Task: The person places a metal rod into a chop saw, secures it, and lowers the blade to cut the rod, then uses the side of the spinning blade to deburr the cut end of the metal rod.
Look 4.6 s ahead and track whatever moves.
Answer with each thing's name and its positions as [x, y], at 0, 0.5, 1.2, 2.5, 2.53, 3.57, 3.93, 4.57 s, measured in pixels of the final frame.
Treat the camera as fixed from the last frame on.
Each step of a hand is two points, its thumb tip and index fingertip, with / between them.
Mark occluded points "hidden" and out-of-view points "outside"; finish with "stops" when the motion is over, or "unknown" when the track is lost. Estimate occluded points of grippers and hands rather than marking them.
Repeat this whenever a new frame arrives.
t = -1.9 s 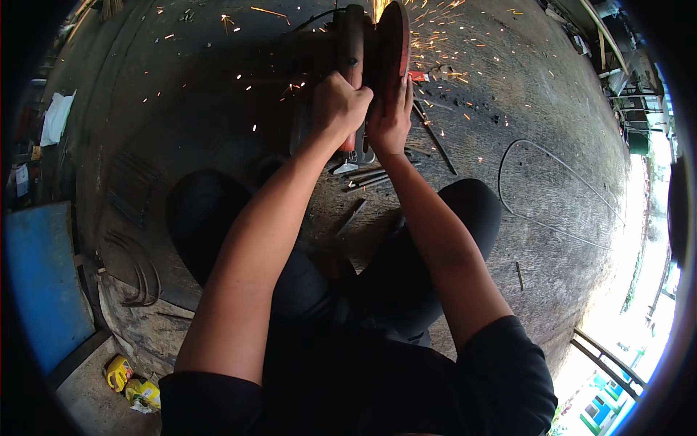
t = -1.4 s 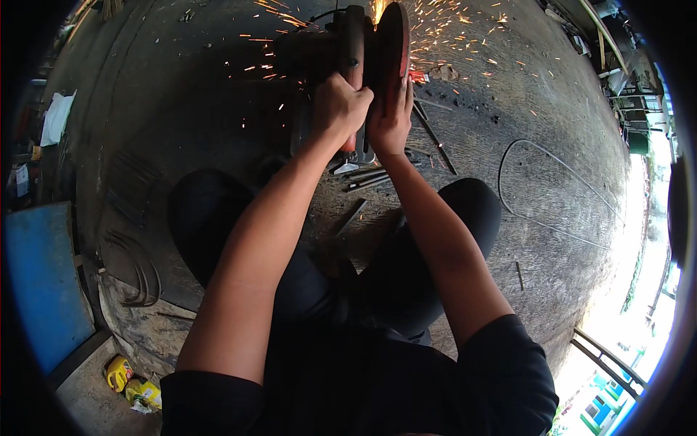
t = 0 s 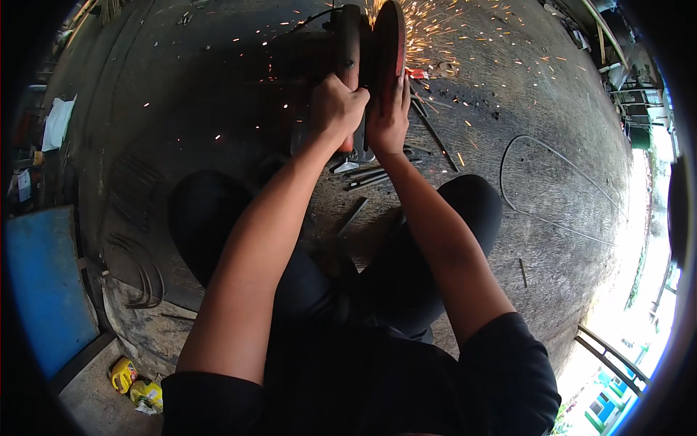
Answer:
red chop saw: [360, 68] [360, 69] [364, 47] [355, 59] stops
metal vise crank handle: [345, 166] [345, 166] [345, 166] [345, 169] [343, 168] [338, 170] [349, 168] [362, 170]
left hand: [361, 90]/[343, 89] [360, 92]/[342, 90] [368, 53]/[361, 63] [364, 43]/[358, 44] [363, 43]/[356, 45] [361, 46]/[354, 50] [363, 47]/[355, 50] [355, 48]/[352, 50]
right hand: [379, 97]/[401, 74] [377, 100]/[401, 77] [394, 68]/[419, 44] [329, 172]/[343, 165] [330, 173]/[342, 166] [306, 200]/[312, 191] [345, 169]/[354, 168] [377, 177]/[377, 178]

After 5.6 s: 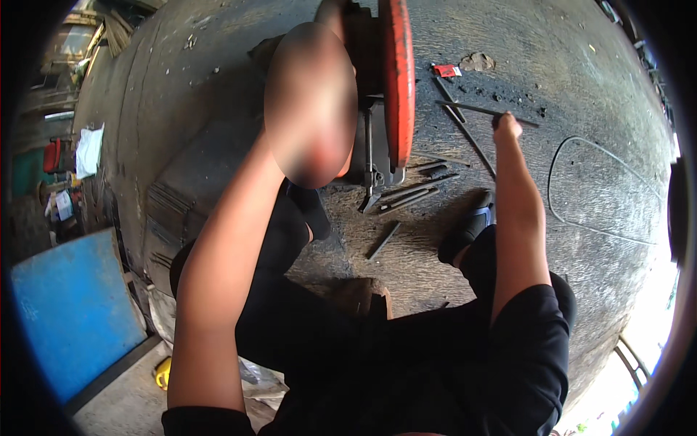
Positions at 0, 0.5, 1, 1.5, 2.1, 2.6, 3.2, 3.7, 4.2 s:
red chop saw: [348, 82] [313, 94] [307, 88] stops
straight metal rod: [488, 112] [513, 92] [427, 230] [295, 340] [296, 387] [336, 376] [262, 364] [210, 337] [237, 247]
left hand: [348, 75]/[346, 71] [316, 68]/[303, 84] [383, 221]/[384, 200] [346, 206]/[346, 180] [311, 207]/[312, 195] [308, 206]/[311, 195] [311, 206]/[312, 196] [284, 214]/[289, 205] [269, 186]/[275, 188]
right hand: [497, 110]/[500, 113] [541, 75]/[534, 82] [499, 173]/[483, 173] [437, 181]/[419, 176] [410, 192]/[405, 197] [409, 191]/[397, 192] [400, 189]/[392, 189] [308, 239]/[312, 223] [286, 203]/[287, 199]

